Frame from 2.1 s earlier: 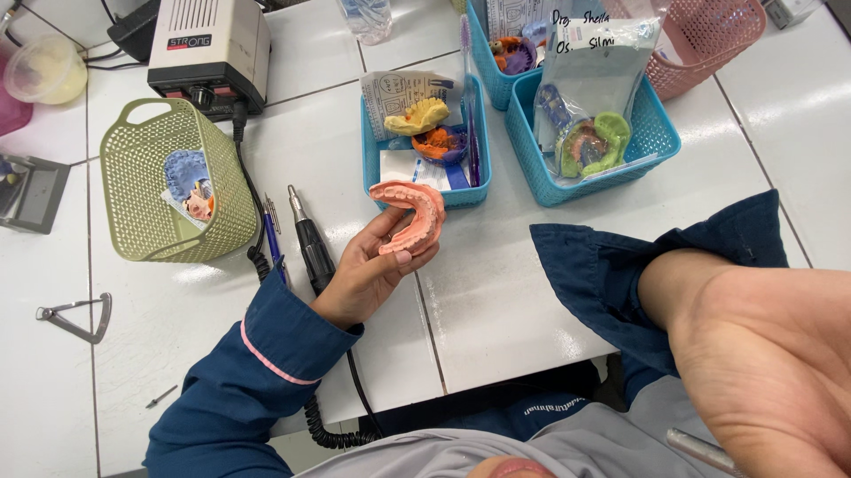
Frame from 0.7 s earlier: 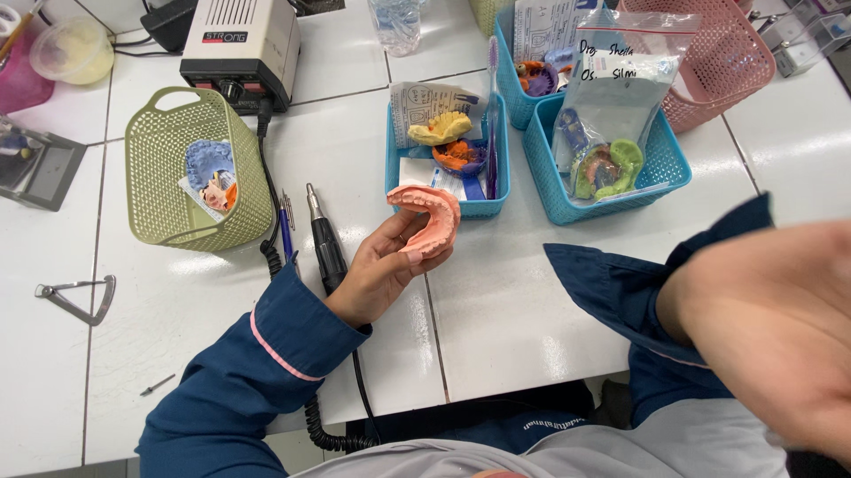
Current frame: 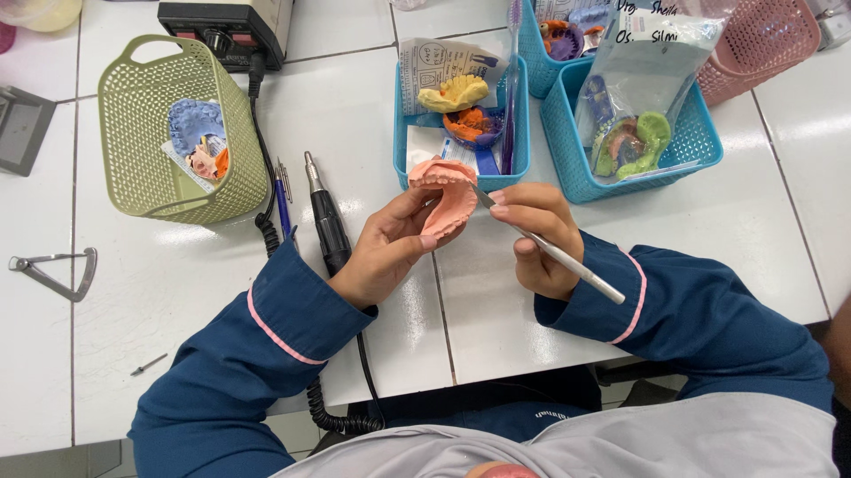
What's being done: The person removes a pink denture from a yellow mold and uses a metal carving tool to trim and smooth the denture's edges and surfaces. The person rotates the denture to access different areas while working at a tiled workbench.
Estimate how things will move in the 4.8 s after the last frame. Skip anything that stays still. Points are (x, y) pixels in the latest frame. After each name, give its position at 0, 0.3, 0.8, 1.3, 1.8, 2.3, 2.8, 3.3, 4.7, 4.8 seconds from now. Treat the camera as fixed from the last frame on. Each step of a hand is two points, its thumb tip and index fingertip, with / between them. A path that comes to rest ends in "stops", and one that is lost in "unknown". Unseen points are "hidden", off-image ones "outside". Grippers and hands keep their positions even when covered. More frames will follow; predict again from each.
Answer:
pink denture model: (447, 198) (450, 201) (428, 213) (428, 213) (428, 217) (431, 226) (458, 259) (462, 258) (455, 229) (455, 230)
metal carving knife: (549, 247) (551, 247) (537, 281) (543, 291) (541, 301) (579, 281) (596, 282) (591, 285) (575, 252) (573, 255)
left hand: (433, 239)/(450, 180) (446, 250)/(439, 165) (454, 280)/(403, 177) (450, 292)/(403, 181) (452, 289)/(379, 191) (464, 292)/(396, 218) (474, 309)/(437, 263) (472, 301)/(444, 259) (465, 283)/(446, 224) (463, 282)/(445, 224)
right hand: (516, 243)/(499, 212) (519, 237)/(510, 212) (500, 269)/(502, 255) (507, 280)/(505, 269) (500, 289)/(504, 278) (548, 287)/(535, 255) (573, 289)/(539, 263) (557, 289)/(529, 265) (534, 256)/(519, 237) (534, 258)/(518, 238)

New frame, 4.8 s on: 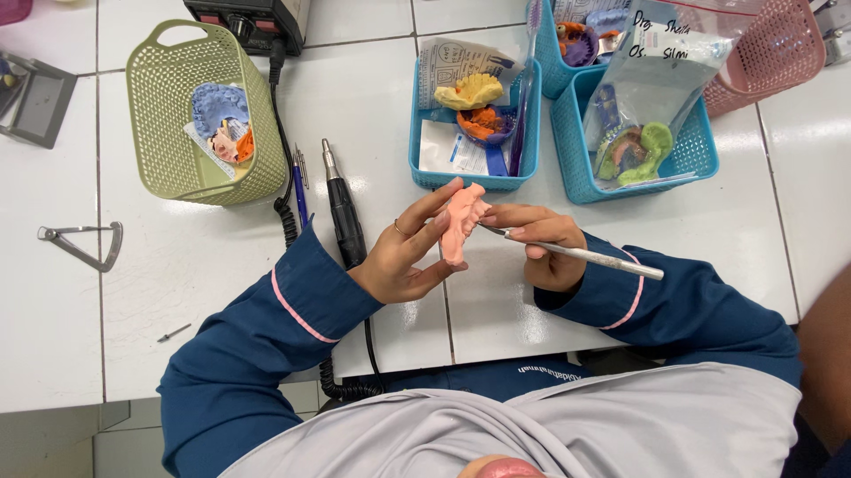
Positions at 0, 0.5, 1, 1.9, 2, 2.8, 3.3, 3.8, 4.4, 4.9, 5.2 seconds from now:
pink denture model: (461, 222) (464, 220) (462, 220) (462, 212) (463, 212) (454, 194) (457, 205) (457, 228) (453, 240) stops
metal carving knife: (570, 251) (571, 252) (574, 250) (576, 250) (577, 249) (563, 253) (546, 244) (548, 271) (576, 281) stops
left hand: (465, 269)/(453, 218) (467, 267)/(456, 215) (467, 267)/(453, 216) (468, 266)/(453, 203) (468, 265)/(452, 202) (464, 246)/(434, 181) (470, 263)/(438, 195) (472, 294)/(439, 210) (472, 297)/(433, 230) (472, 284)/(443, 239) (470, 281)/(443, 242)
right hand: (533, 252)/(520, 232) (534, 251)/(521, 232) (533, 251)/(521, 231) (536, 248)/(521, 229) (534, 246)/(522, 228) (534, 239)/(521, 221) (521, 218)/(508, 214) (513, 258)/(522, 246) (535, 267)/(525, 256) (537, 258)/(526, 259) (536, 259)/(526, 258)

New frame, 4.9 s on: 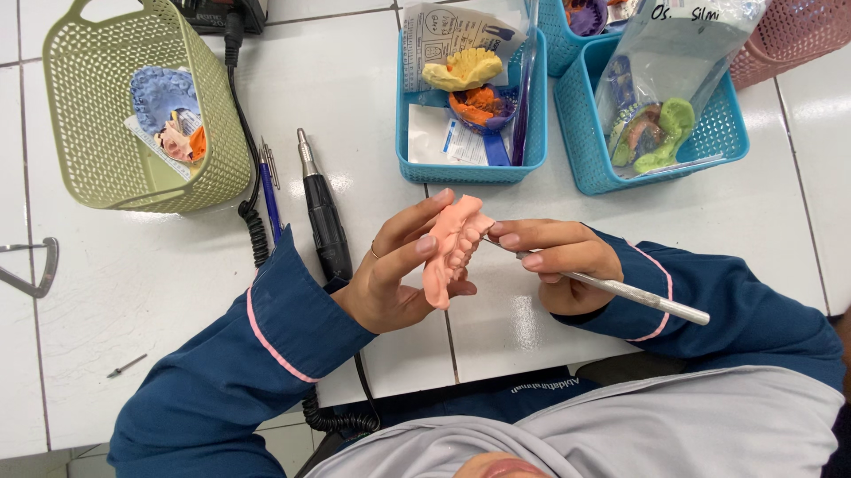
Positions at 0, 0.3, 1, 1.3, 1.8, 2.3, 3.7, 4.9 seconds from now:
pink denture model: (453, 246) (452, 247) (450, 228) (451, 229) (449, 230) (451, 225) (449, 227) (450, 239)
left hand: (471, 287)/(439, 242) (469, 284)/(440, 244) (467, 300)/(428, 214) (467, 302)/(428, 212) (467, 300)/(432, 216) (467, 302)/(431, 208) (467, 296)/(430, 214) (468, 289)/(435, 256)

